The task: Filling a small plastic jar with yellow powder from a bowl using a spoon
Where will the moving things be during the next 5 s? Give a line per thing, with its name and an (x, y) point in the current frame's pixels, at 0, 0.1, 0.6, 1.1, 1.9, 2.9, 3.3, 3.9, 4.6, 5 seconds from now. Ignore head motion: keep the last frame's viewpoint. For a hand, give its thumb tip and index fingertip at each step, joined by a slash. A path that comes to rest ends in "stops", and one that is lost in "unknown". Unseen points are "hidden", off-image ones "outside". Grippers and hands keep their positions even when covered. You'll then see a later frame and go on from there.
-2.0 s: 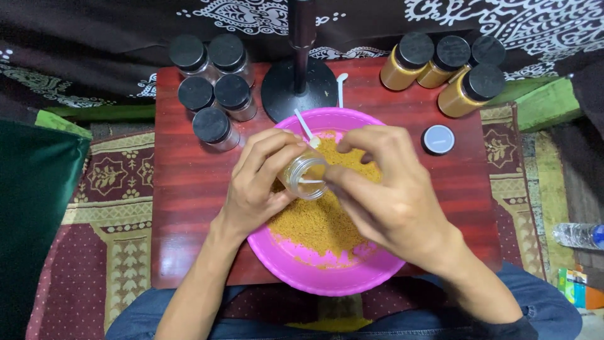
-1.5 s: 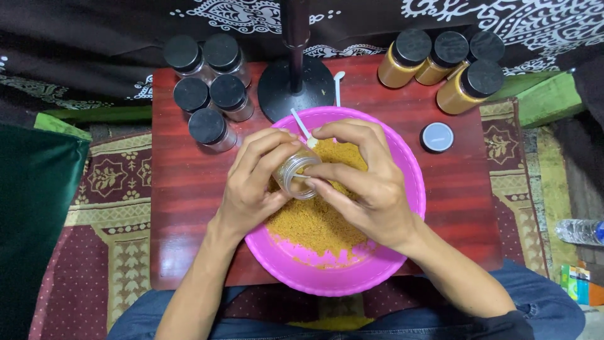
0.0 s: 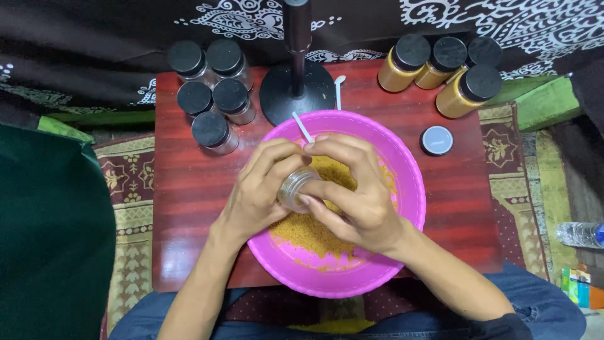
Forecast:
left hand: (315, 194)/(304, 160) (317, 198)/(305, 157) (309, 196)/(290, 158) (308, 196)/(303, 154) (305, 203)/(292, 164) (315, 198)/(297, 157) (316, 201)/(303, 151) (301, 204)/(293, 159) (306, 200)/(305, 159) (311, 197)/(300, 157)
right hand: (303, 194)/(304, 187) (311, 193)/(309, 185) (314, 199)/(309, 189) (309, 191)/(315, 187) (312, 199)/(311, 191) (314, 194)/(316, 189) (317, 194)/(317, 188) (299, 194)/(306, 189) (321, 194)/(323, 191) (315, 192)/(317, 187)

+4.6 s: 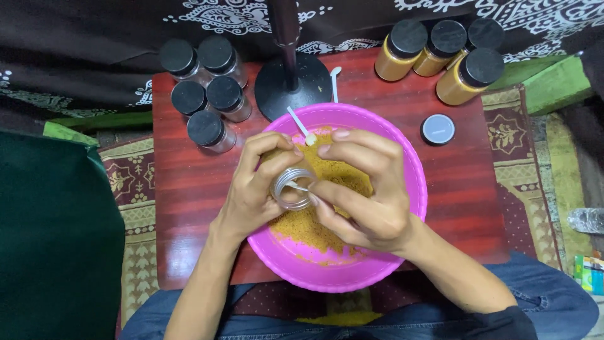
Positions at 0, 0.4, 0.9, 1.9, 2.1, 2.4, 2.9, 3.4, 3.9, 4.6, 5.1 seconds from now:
small clear plastic jar: (293, 184) (297, 178) (294, 179) (294, 179) (298, 179) (300, 179) (299, 178) (296, 181) (295, 187) (299, 180) (303, 177)
left hand: (302, 197)/(299, 155) (307, 193)/(295, 153) (303, 191)/(294, 147) (306, 191)/(291, 152) (303, 190)/(300, 151) (304, 190)/(303, 151) (308, 189)/(302, 149) (309, 196)/(298, 150) (308, 199)/(296, 159) (310, 196)/(297, 152) (315, 191)/(304, 152)

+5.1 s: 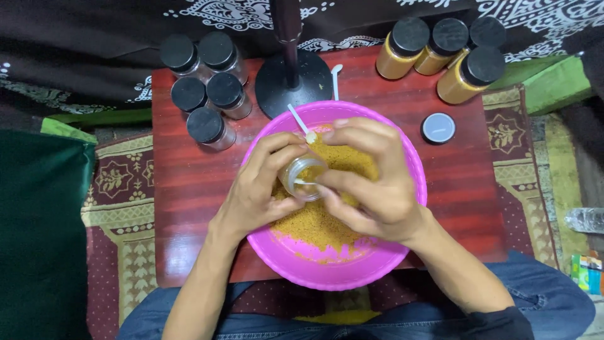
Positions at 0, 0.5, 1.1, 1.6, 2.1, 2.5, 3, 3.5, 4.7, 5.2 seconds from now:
small clear plastic jar: (303, 175) (281, 150) (275, 132) (295, 127) (305, 135) (306, 138) (308, 141) (310, 146) (301, 145) (301, 150)
small white plastic spoon: (308, 183) (357, 172) (358, 189) (365, 156) (362, 149) (360, 153) (363, 154) (331, 144) (355, 145) (323, 151)
left hand: (314, 189)/(304, 149) (298, 172)/(269, 119) (287, 156)/(261, 96) (314, 158)/(286, 92) (319, 159)/(299, 104) (319, 160)/(303, 107) (318, 162)/(305, 110) (314, 167)/(313, 115) (319, 159)/(304, 115) (318, 163)/(312, 122)
right hand: (321, 186)/(320, 179) (367, 157)/(369, 157) (360, 179)/(355, 179) (376, 142)/(366, 143) (373, 133)/(363, 131) (370, 140)/(358, 138) (375, 135)/(366, 137) (347, 145)/(339, 145) (369, 134)/(361, 130) (351, 149)/(341, 150)

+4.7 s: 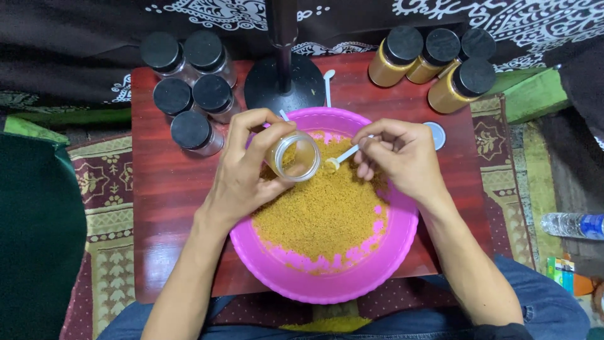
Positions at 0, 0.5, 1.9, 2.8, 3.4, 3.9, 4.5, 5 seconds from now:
small white plastic spoon: (346, 155) (316, 165) (346, 173) (354, 158) (346, 167) (316, 158) (346, 152) (342, 163)
left hand: (310, 170)/(296, 126) (309, 174)/(304, 133) (311, 171)/(304, 130) (288, 170)/(282, 114) (311, 166)/(292, 124) (311, 176)/(308, 134) (300, 168)/(287, 118) (310, 167)/(298, 125)
right hand: (361, 145)/(353, 140) (345, 164)/(334, 164) (362, 152)/(353, 152) (371, 145)/(365, 146) (360, 155)/(350, 154) (342, 165)/(332, 162) (367, 144)/(357, 141) (359, 152)/(348, 148)

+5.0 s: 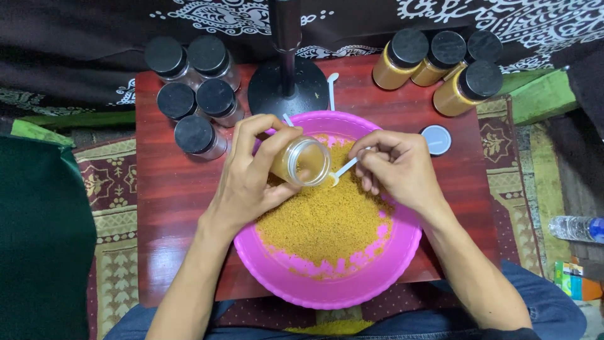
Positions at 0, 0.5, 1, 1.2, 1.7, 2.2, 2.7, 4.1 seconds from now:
small clear plastic jar: (299, 161) (298, 160) (302, 161) (298, 160) (285, 160) (294, 163) stops
small white plastic spoon: (345, 168) (350, 170) (318, 169) (357, 148) (349, 161) (342, 164) (362, 166) (347, 162)
left hand: (313, 173)/(301, 130) (311, 169)/(302, 126) (311, 177)/(306, 132) (303, 179)/(301, 126) (309, 167)/(284, 128) (313, 171)/(301, 136) stops
right hand: (362, 157)/(351, 153) (368, 155)/(358, 154) (348, 181)/(335, 178) (396, 153)/(384, 149) (366, 150)/(356, 151) (349, 164)/(337, 158) (381, 144)/(369, 146) (360, 152)/(350, 149)

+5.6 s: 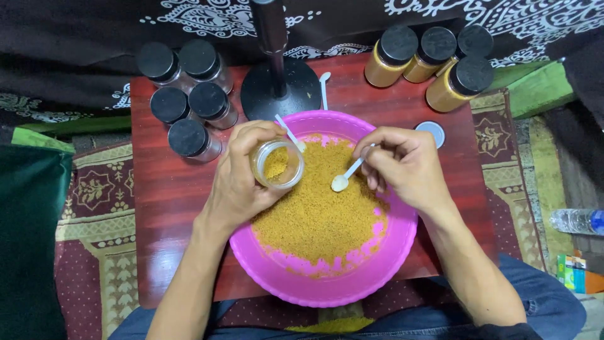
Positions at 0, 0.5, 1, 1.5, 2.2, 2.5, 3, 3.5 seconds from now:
small clear plastic jar: (277, 164) (284, 167) (289, 163) (279, 163) (288, 165) (290, 165) (279, 158) (270, 154)
small white plastic spoon: (351, 170) (345, 178) (309, 171) (359, 172) (353, 168) (316, 165) (331, 161) (329, 171)
left hand: (302, 170)/(274, 133) (306, 173)/(291, 135) (306, 179)/(293, 133) (301, 172)/(273, 130) (310, 179)/(294, 136) (309, 182)/(295, 135) (293, 171)/(274, 122) (290, 163)/(259, 126)
right hand: (367, 154)/(356, 154) (355, 161)/(346, 162) (341, 190)/(331, 186) (371, 155)/(360, 157) (374, 143)/(362, 143) (345, 178)/(335, 174) (353, 152)/(343, 153) (345, 157)/(335, 157)

